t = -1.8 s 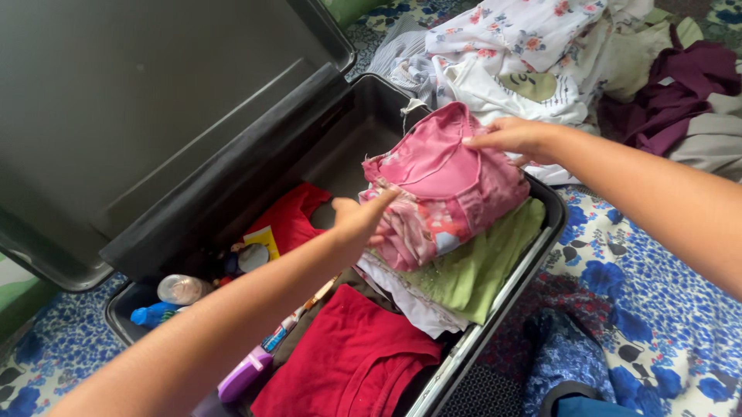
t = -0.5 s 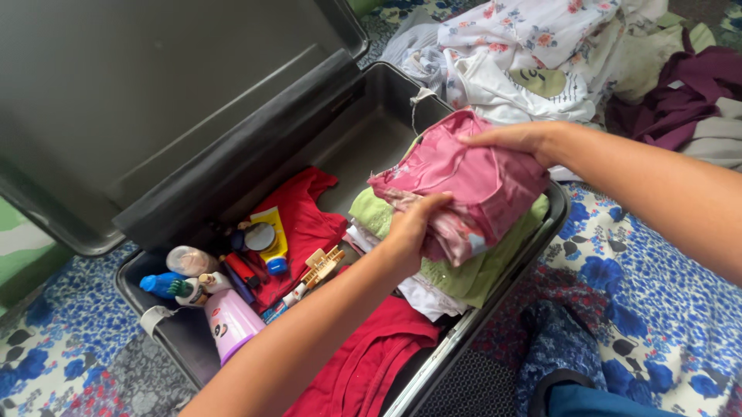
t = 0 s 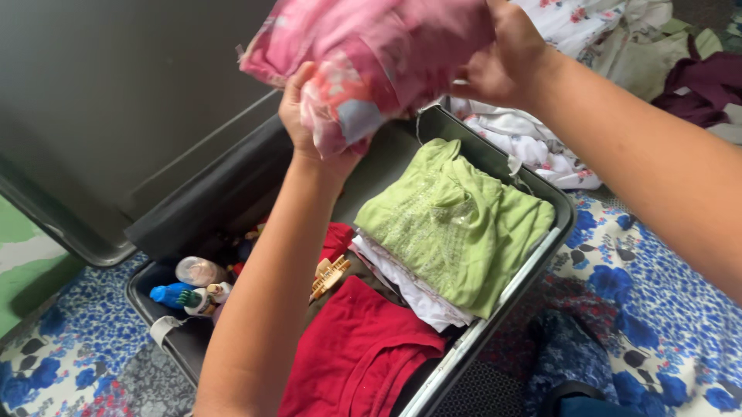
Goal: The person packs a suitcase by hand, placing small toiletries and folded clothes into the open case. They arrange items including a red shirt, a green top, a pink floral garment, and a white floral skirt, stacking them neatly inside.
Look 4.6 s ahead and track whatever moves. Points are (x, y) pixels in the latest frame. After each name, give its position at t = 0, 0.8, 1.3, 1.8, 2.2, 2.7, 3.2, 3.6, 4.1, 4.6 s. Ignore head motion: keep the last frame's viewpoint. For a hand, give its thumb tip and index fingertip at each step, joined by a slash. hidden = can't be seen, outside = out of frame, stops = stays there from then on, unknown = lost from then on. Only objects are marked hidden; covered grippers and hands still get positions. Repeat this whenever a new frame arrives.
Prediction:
pink floral garment: (369, 56) (384, 74) (421, 88) (461, 151) (482, 218) (480, 225) (399, 104) (378, 138) (375, 160) (374, 155)
left hand: (307, 61)/(343, 61) (337, 83)/(367, 80) (362, 91)/(383, 96) (394, 123)/(398, 131) (449, 169)/(435, 189) (436, 202)/(420, 212) (340, 81)/(342, 86) (333, 116)/(345, 127) (333, 147)/(346, 146) (345, 153)/(340, 170)
right hand: (473, 5)/(434, 33) (576, 203)/(591, 202) (505, 223)/(511, 205) (579, 96)/(542, 139) (535, 174)/(519, 207) (513, 228)/(511, 230) (438, 103)/(431, 112) (403, 136)/(402, 143) (393, 162)/(406, 142) (386, 164)/(394, 146)

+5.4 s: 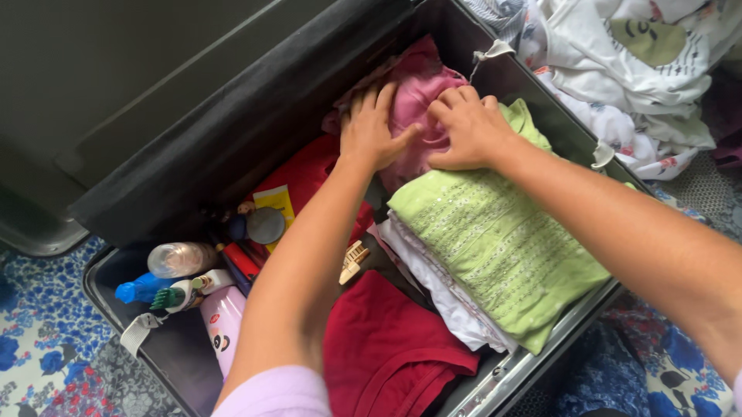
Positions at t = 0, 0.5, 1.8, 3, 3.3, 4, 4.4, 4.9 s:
green sequined top: (499, 237) (499, 237) (499, 237) (532, 244) (527, 246) (516, 241) (541, 234) (526, 233)
folded white patterned garment: (443, 290) (443, 290) (443, 290) (456, 289) (448, 301) (457, 310) stops
left hand: (421, 136)/(394, 82) (428, 159)/(396, 71) (394, 152)/(397, 116) (325, 285)/(347, 212) (346, 272)/(360, 194) (400, 219)/(358, 159) (412, 171)/(367, 137) (412, 211)/(393, 189)
right hand: (435, 152)/(439, 118) (425, 100)/(419, 77) (494, 117)/(494, 81) (425, 227)/(403, 201) (432, 234)/(403, 202) (439, 215)/(434, 176) (487, 197)/(472, 157) (487, 192)/(477, 169)

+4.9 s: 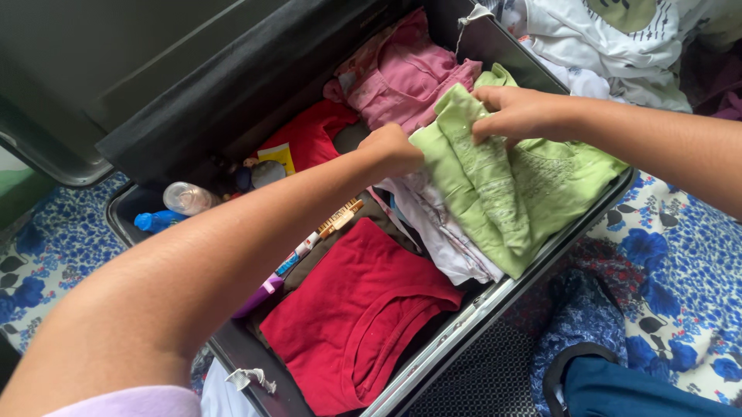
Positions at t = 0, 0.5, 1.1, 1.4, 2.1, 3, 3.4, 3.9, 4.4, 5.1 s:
green sequined top: (510, 174) (510, 156) stops
white heart-print shirt: (605, 25) (605, 25) (605, 25) (605, 25) (593, 24) (605, 26) outside outside outside outside
left hand: (406, 161)/(389, 144) (416, 129)/(428, 71) (499, 184)/(474, 117) (502, 179)/(475, 116) (562, 5)/outside (505, 1)/outside outside unknown
right hand: (474, 137)/(466, 119) (456, 140)/(460, 85) (498, 161)/(502, 112) (518, 121)/(514, 94) (638, 60)/(632, 49) outside outside outside unknown

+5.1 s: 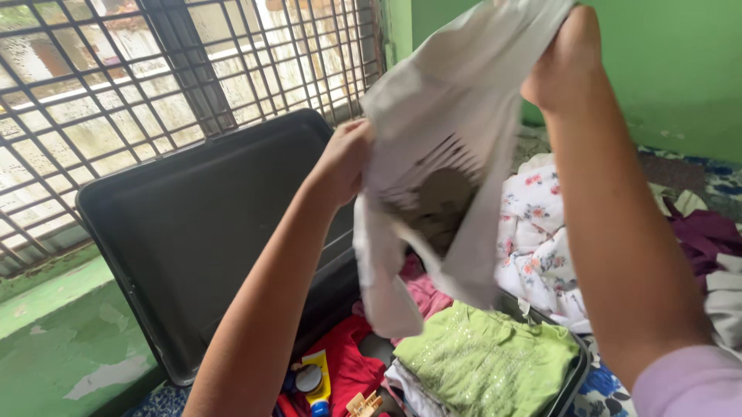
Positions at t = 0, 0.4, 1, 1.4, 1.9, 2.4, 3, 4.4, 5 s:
white heart-print shirt: (438, 174) (370, 226) (458, 166) (415, 184) (399, 200) (394, 218) (355, 220) (387, 271) (638, 238)
left hand: (390, 126)/(401, 136) (410, 90)/(417, 112) (360, 154)/(355, 151) (324, 67)/(322, 71) (311, 87)/(309, 110) (317, 168)/(324, 166) (277, 149)/(273, 150) (377, 128)/(378, 136) (453, 155)/(457, 159)
right hand: (520, 9)/(498, 6) (425, 153)/(405, 116) (510, 32)/(499, 26) (500, 68)/(516, 62) (466, 69)/(452, 90) (440, 108)/(435, 101) (419, 121)/(399, 120) (388, 162)/(393, 140) (666, 169)/(674, 154)

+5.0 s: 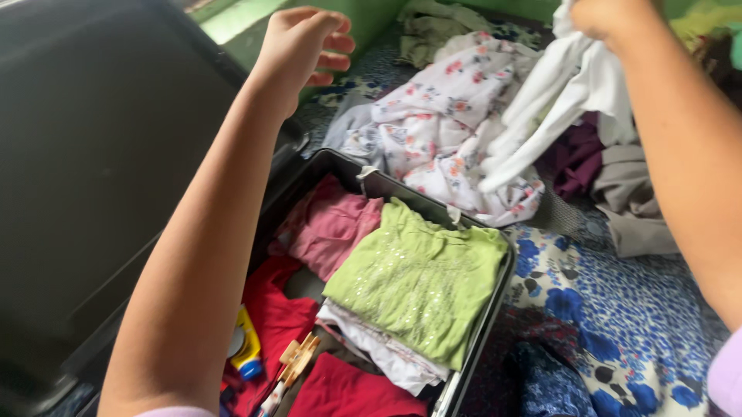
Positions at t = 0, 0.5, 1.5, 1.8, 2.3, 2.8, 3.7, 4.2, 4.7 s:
white heart-print shirt: (559, 98) (603, 245) stops
white floral skirt: (446, 122) (446, 122) (455, 98) (431, 62) (236, 119) (310, 126) (291, 115) (195, 137) (155, 166)
left hand: (336, 22)/(344, 30) (371, 69)/(375, 77) (415, 150)/(380, 98) (324, 54)/(322, 38) outside outside outside (293, 4)/(264, 9) outside
right hand: (567, 33)/(574, 15) (513, 129)/(513, 120) (418, 58)/(408, 60) (312, 22)/(300, 18) (330, 149)/(319, 134) outside (317, 12)/outside outside outside

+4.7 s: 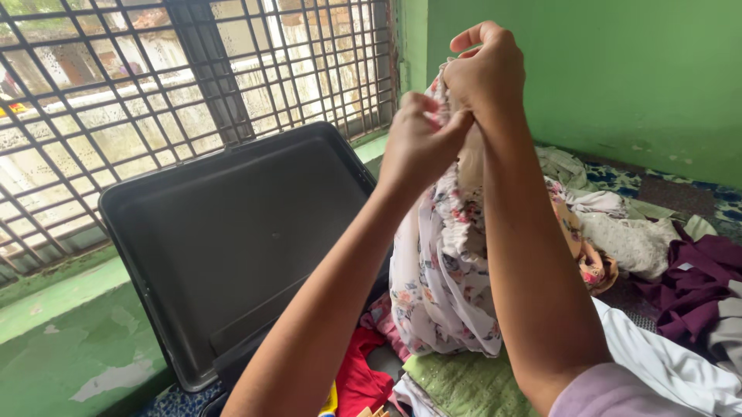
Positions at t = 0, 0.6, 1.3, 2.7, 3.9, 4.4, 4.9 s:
white floral skirt: (443, 243) (443, 215) (427, 231) (448, 237) (480, 245) stops
left hand: (457, 122)/(427, 115) (339, 141)/(355, 150) (384, 119)/(378, 136) (416, 103)/(421, 106) (474, 132)/(487, 107) stops
right hand: (458, 70)/(462, 47) (504, 82)/(514, 73) (398, 141)/(398, 130) (448, 113)/(417, 87) (512, 126)/(515, 101) stops

